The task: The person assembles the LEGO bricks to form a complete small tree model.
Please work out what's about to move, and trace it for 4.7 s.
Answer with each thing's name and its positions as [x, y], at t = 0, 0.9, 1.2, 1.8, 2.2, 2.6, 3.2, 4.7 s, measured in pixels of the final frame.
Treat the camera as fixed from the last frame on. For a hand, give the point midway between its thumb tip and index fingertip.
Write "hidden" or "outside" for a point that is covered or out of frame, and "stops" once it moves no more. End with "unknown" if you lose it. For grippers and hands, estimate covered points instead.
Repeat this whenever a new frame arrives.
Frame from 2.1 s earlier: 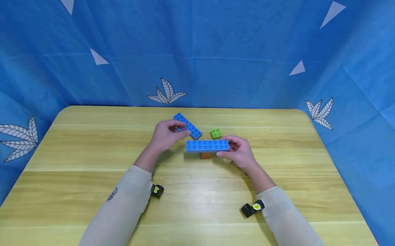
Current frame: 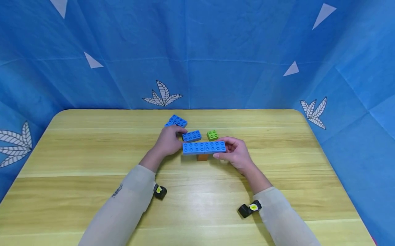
blue 2x4 LEGO brick: [192, 136] [193, 129] [196, 131] [198, 141] stops
left hand: [187, 137] [189, 131] [192, 132] [195, 142] stops
right hand: [216, 149] [216, 148] [216, 149] [216, 148] [216, 147] [216, 147] [214, 141] [207, 144]

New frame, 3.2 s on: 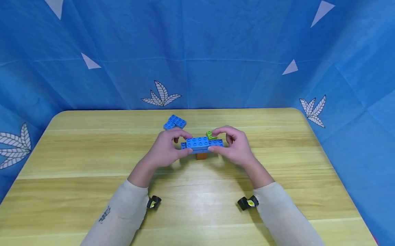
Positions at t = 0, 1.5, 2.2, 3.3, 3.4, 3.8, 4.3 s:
left hand: [194, 144] [194, 145] [194, 145] [189, 142] [184, 140] [168, 125] [171, 128]

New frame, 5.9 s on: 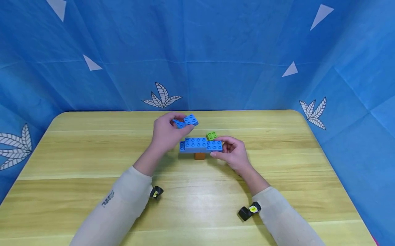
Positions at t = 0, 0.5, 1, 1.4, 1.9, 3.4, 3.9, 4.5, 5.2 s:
blue 2x2 LEGO brick: [191, 120] [209, 131] [212, 141] stops
left hand: [191, 121] [210, 133] [213, 141] [212, 142] [194, 143] [197, 146] [195, 144] [178, 125] [177, 119]

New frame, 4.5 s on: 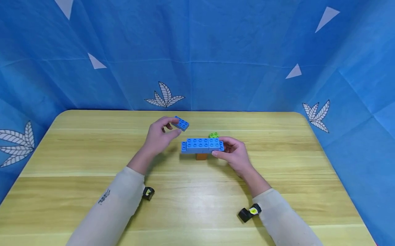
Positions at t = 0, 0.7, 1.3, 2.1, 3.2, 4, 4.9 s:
blue 2x4 LEGO brick: [181, 124] [180, 123] [180, 125] [179, 125] [196, 129] [203, 137] [205, 141]
left hand: [181, 125] [179, 119] [179, 124] [178, 125] [194, 130] [201, 137] [202, 141]

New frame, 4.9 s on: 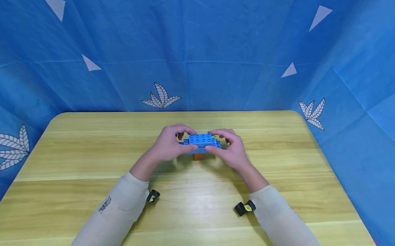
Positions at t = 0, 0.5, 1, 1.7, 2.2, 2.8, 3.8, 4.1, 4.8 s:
blue 2x4 LEGO brick: [197, 148] [198, 149] [199, 150] [198, 150] [197, 150] [198, 150] [198, 150] [198, 149] [188, 144]
green 2x2 LEGO brick: [212, 136] [212, 136] [212, 136] [212, 136] [212, 136] [213, 135] [211, 127] [204, 133] [202, 138]
right hand: [210, 140] [210, 141] [208, 142] [211, 138] [216, 133] [215, 134] [214, 127] [208, 133] [201, 139]

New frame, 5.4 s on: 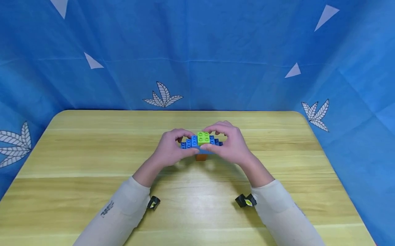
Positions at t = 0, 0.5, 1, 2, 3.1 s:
blue LEGO tree base with brown trunk: [202, 154] [201, 153] [201, 153] [199, 140] [195, 153]
blue 2x4 LEGO brick: [189, 143] [196, 149] [196, 149] [195, 134] [192, 144]
blue 2x2 LEGO brick: [217, 142] [215, 146] [215, 147] [211, 134] [207, 145]
blue 2x4 LEGO brick: [197, 143] [202, 146] [202, 147] [200, 128] [196, 139]
green 2x2 LEGO brick: [204, 138] [203, 138] [203, 138] [200, 121] [197, 134]
left hand: [200, 143] [188, 144] [184, 149] [183, 137] [179, 145]
right hand: [204, 140] [222, 145] [223, 149] [218, 139] [216, 149]

